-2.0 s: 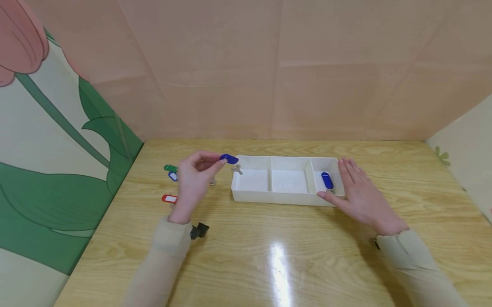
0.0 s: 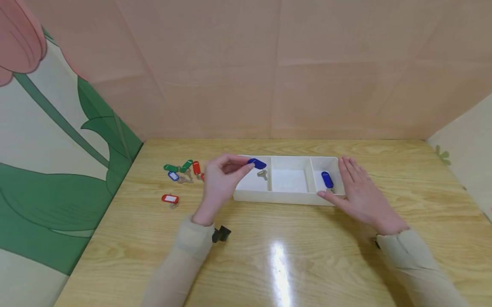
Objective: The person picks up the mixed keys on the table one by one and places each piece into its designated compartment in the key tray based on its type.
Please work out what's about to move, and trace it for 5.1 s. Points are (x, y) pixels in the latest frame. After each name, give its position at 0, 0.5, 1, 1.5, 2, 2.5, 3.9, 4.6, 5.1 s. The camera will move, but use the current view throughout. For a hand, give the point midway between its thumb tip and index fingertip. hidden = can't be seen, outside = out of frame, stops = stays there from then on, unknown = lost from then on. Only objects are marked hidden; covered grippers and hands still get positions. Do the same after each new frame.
key with blue tag: (258, 166) (268, 170) (276, 173) (285, 176) (290, 179) (302, 175) (327, 159) (329, 164) (327, 165)
left hand: (260, 163) (271, 167) (280, 170) (289, 174) (295, 175) (306, 172) (333, 154) stops

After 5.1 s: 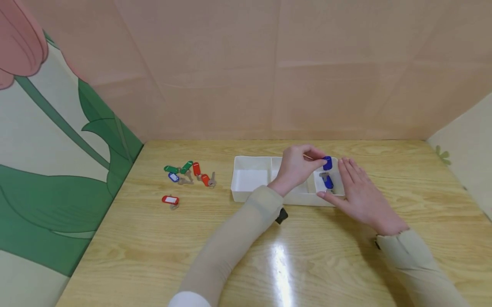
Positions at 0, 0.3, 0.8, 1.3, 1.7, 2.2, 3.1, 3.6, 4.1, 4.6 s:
key with blue tag: (327, 165) (320, 176) stops
left hand: (335, 157) (334, 152) (335, 151) (334, 152) (335, 153) (336, 154) (332, 154) (324, 155) (318, 159) (312, 162)

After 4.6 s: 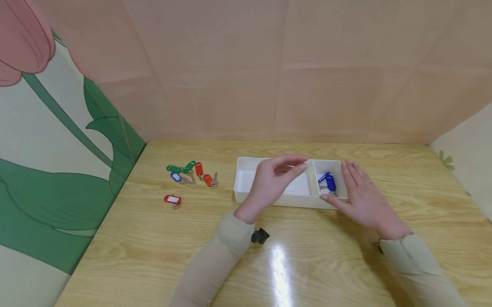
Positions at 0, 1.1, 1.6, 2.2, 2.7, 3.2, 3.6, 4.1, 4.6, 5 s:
left hand: (316, 164) (295, 164) (283, 164) (271, 165) (259, 166) (248, 167) (240, 167) (228, 165) (211, 164) (199, 164)

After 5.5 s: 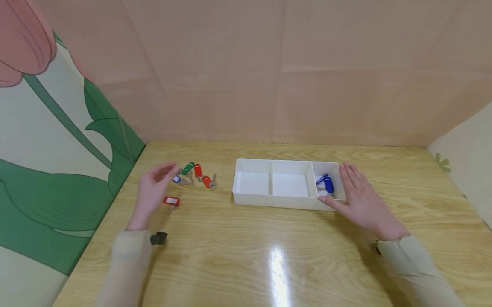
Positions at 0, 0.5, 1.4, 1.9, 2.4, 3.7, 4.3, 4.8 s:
left hand: (185, 165) (179, 167) (182, 173) (185, 175) (184, 182) (188, 187) (187, 177) (186, 174)

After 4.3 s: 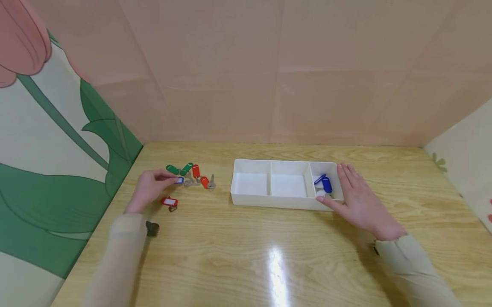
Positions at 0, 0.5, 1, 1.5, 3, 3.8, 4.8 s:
key with blue tag: (181, 181) (182, 179) (182, 177) (184, 173) (200, 168) (208, 166) (219, 168)
left hand: (185, 178) (184, 175) (186, 172) (190, 170) (204, 165) (211, 165) (223, 166)

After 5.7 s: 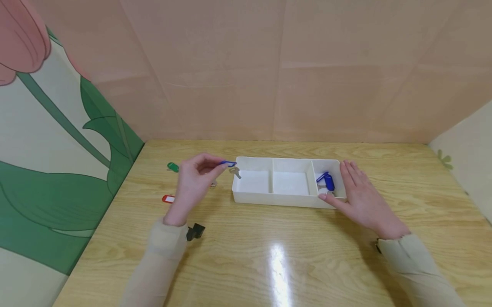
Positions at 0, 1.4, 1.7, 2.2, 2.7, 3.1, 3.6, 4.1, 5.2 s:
key with blue tag: (231, 166) (248, 167) (252, 169) (259, 172) (268, 175) (276, 178) (284, 183) (293, 182) (312, 174)
left hand: (235, 163) (252, 165) (256, 167) (264, 170) (274, 173) (282, 176) (291, 180) (300, 178) (321, 168)

